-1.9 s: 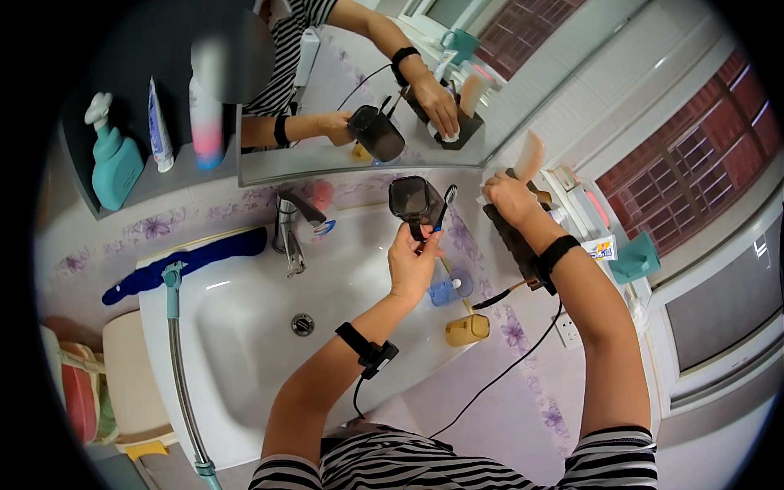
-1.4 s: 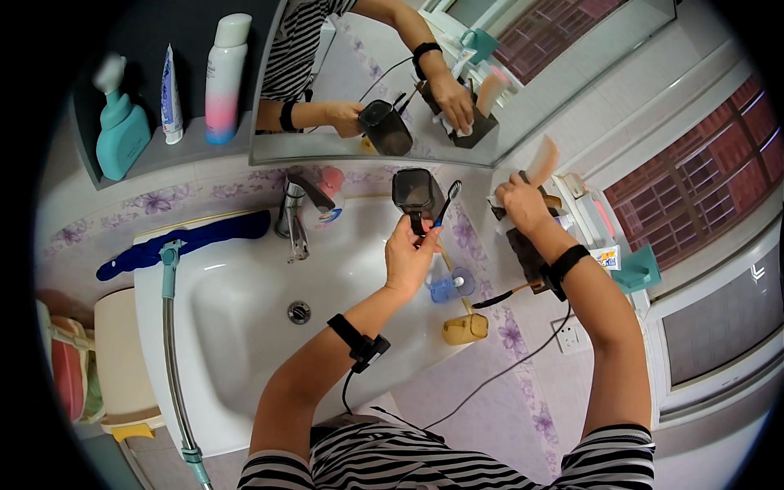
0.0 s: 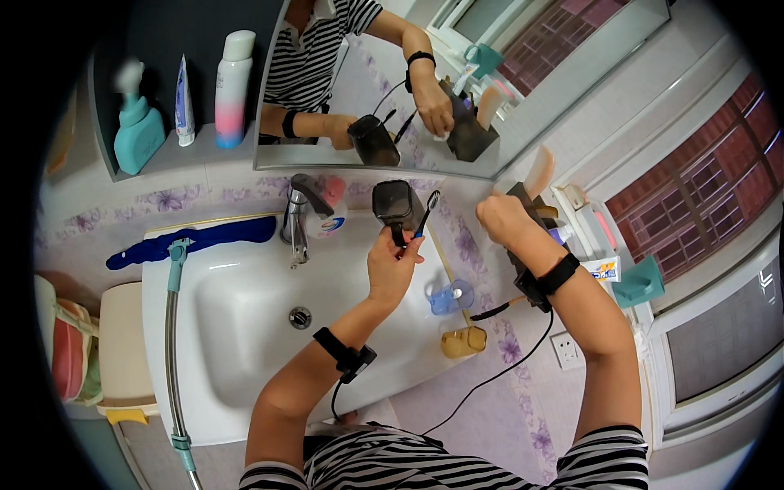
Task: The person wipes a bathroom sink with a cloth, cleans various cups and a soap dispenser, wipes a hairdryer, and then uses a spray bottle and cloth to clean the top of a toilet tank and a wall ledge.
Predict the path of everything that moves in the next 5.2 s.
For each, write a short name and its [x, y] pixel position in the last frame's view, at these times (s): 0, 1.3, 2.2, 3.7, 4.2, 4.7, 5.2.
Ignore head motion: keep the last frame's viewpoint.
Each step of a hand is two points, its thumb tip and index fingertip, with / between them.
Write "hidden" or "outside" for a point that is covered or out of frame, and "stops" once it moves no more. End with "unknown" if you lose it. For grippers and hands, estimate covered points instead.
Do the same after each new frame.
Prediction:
dark gray translucent mug: [397, 203] [457, 204] [441, 202] [452, 242] [427, 264] [439, 263] [494, 200]
black and blue toothbrush: [425, 217] [486, 221] [481, 229] hidden [478, 241] stops
white cloth: hidden [544, 281] [515, 335] [500, 228] [444, 252] [467, 245] [470, 297]
left hand: [420, 238]/[409, 235] [470, 237]/[458, 232] [454, 227]/[447, 228] [408, 211]/[385, 240] [400, 249]/[379, 258] [403, 264]/[379, 275] [462, 181]/[448, 209]
right hand: [493, 219]/[489, 220] [556, 280]/[556, 261] [512, 332]/[521, 319] [518, 234]/[501, 224] [467, 283]/[462, 267] [476, 271]/[480, 246] [471, 314]/[472, 298]

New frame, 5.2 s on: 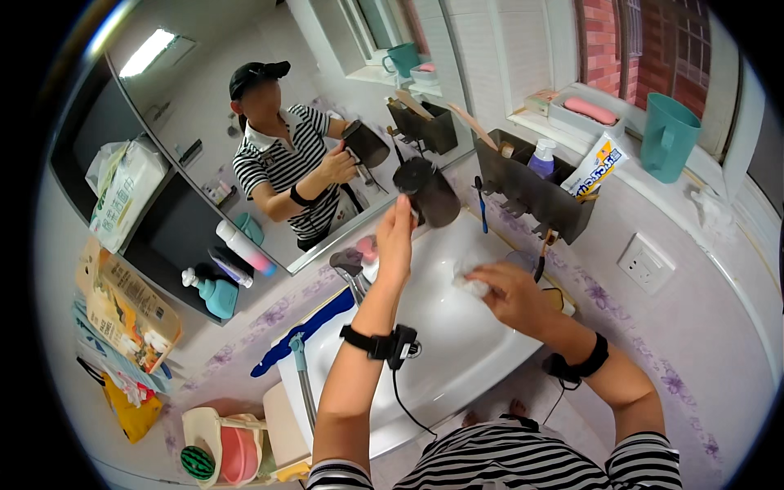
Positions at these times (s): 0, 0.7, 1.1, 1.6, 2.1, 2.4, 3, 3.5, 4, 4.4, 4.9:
dark gray translucent mug: [428, 192] [476, 179] stops
white cloth: [470, 279] [513, 298] [525, 302] [575, 315] [582, 328] [565, 319] [546, 322] [559, 324] [551, 324] [554, 323] [564, 331]
blue translucent cup: [522, 262] [522, 262] [522, 262] [522, 262] [522, 262] [522, 262] [522, 262] [522, 262] [522, 262] [516, 272] [507, 273]
light blue and white toothbrush: [510, 274] [510, 274] [510, 274] [510, 274] [509, 268] [474, 258] [494, 222] [508, 218] [502, 233] stops
left hand: [402, 196]/[414, 221] [455, 174]/[459, 199] [456, 188]/[455, 201] [499, 282]/[491, 263] [504, 267]/[505, 257] [461, 261]/[459, 252] [489, 251]/[485, 238] [513, 245]/[509, 234] [514, 255]/[511, 245] [498, 281]/[493, 267] [496, 284]/[494, 280]
right hand: [482, 293]/[471, 280] [517, 308]/[515, 295] [527, 311]/[527, 304] [580, 305]/[575, 308] [589, 317]/[583, 322] [568, 307]/[561, 316] [549, 310]/[543, 316] [564, 312]/[557, 317] [556, 312]/[550, 317] [558, 310]/[551, 315] [568, 320]/[562, 323]

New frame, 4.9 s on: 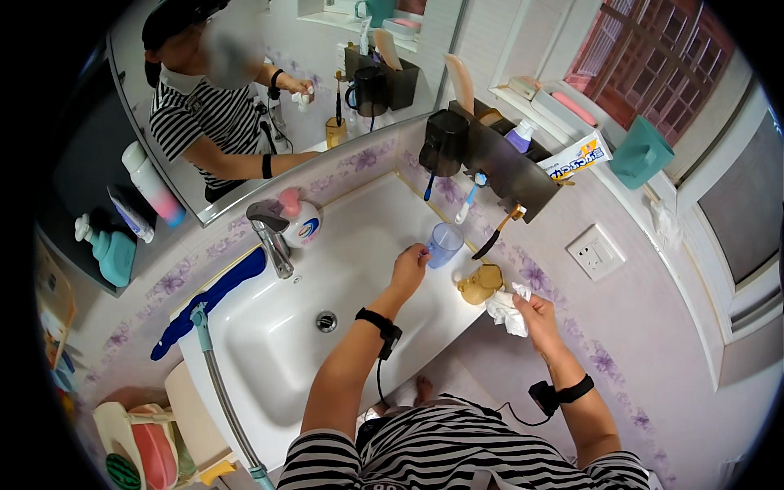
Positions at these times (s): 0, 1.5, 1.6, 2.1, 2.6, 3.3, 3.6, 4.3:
white cloth: [508, 309] [423, 281] [448, 258] [442, 230] [443, 220] [432, 242] [456, 242] [484, 298]
blue translucent cup: [443, 245] [340, 224] [348, 209] [369, 203] [408, 226] [373, 222] [400, 196] [478, 151]
left hand: [428, 255]/[425, 251] [361, 249]/[358, 251] [357, 240]/[359, 242] [380, 241]/[377, 236] [412, 260]/[407, 260] [364, 240]/[366, 249] [400, 227]/[396, 229] [447, 194]/[448, 192]
right hand: [514, 297]/[505, 300] [413, 255]/[422, 260] [433, 241]/[435, 251] [441, 241]/[442, 216] [442, 225]/[438, 206] [443, 234]/[433, 230] [477, 238]/[455, 227] [498, 288]/[484, 285]

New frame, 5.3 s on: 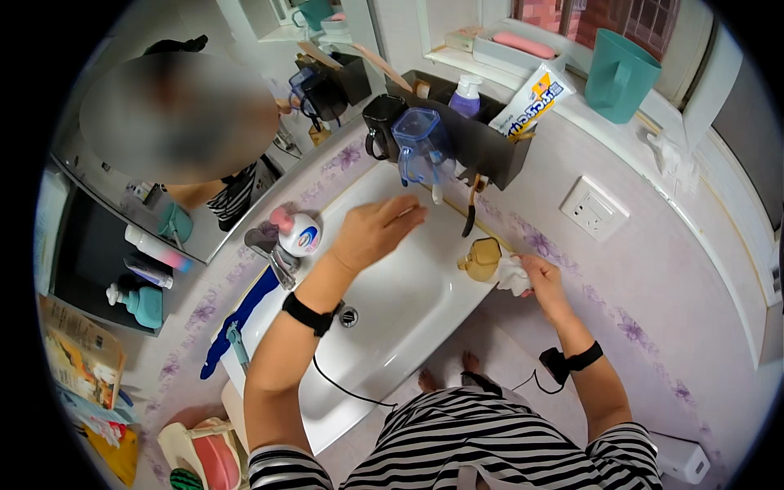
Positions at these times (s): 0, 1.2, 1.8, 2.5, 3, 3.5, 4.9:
white cloth: [512, 274] [498, 288] [472, 294] [328, 298] [320, 293] [330, 283] [329, 301]
amber translucent cup: [483, 258] [450, 163] [466, 171] stops
left hand: [412, 225]/[421, 214] [441, 204]/[437, 203] [439, 223]/[428, 214] [231, 249]/[277, 241] [306, 291]/[322, 284] [313, 278]/[321, 273] [316, 299]/[320, 301]
right hand: [525, 261]/[512, 262] [492, 279]/[491, 274] [464, 287]/[460, 283] [326, 288]/[323, 288] [319, 278]/[320, 287] [305, 262]/[294, 234] [396, 335]/[387, 320]

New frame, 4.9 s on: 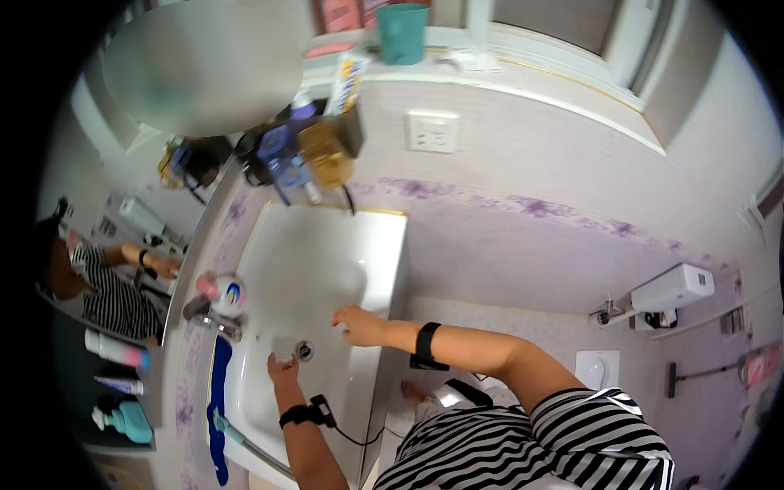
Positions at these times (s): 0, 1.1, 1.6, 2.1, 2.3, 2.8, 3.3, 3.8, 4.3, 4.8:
white cloth: [283, 350] [657, 301] [681, 285] [696, 287] [693, 277] [692, 270] [680, 278] stops
left hand: [272, 354]/[276, 354] [658, 291]/[653, 297] [672, 264]/[662, 274] [677, 272]/[672, 275] [676, 269]/[673, 270] [677, 271]/[677, 270] [676, 275]/[679, 267] [673, 274]/[680, 266] [673, 273]/[680, 265] [671, 282]/[681, 270]
right hand: [348, 333]/[334, 326] [665, 300]/[657, 298] [692, 288]/[686, 288] [702, 283]/[699, 288] [698, 275]/[701, 272] [688, 279]/[689, 271] [683, 285]/[682, 279] [683, 293]/[683, 286] [686, 293]/[687, 285] [689, 293]/[692, 286]

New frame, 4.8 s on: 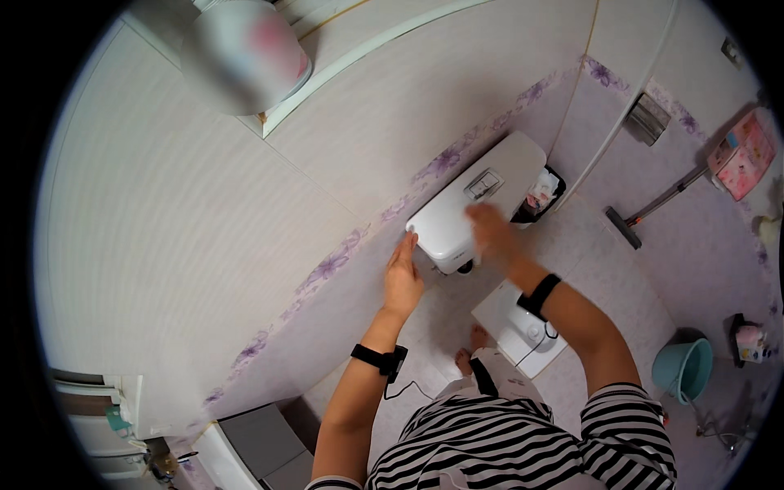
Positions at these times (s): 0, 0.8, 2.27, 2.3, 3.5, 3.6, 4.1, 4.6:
white cloth: [439, 230] [410, 251] [526, 193] [528, 181] [487, 247] [465, 263] [413, 243] [429, 250]
left hand: [410, 266]/[411, 233] [377, 280]/[367, 254] [444, 253]/[434, 234] [446, 253]/[436, 234] [442, 267]/[425, 246] [433, 282]/[415, 261] [384, 350]/[362, 336] [389, 362]/[369, 350]
right hand: [475, 229]/[468, 215] [433, 259]/[418, 251] [512, 202]/[512, 192] [519, 190]/[517, 178] [470, 259]/[485, 243] [457, 267]/[468, 256] [430, 252]/[426, 239] [438, 264]/[430, 252]

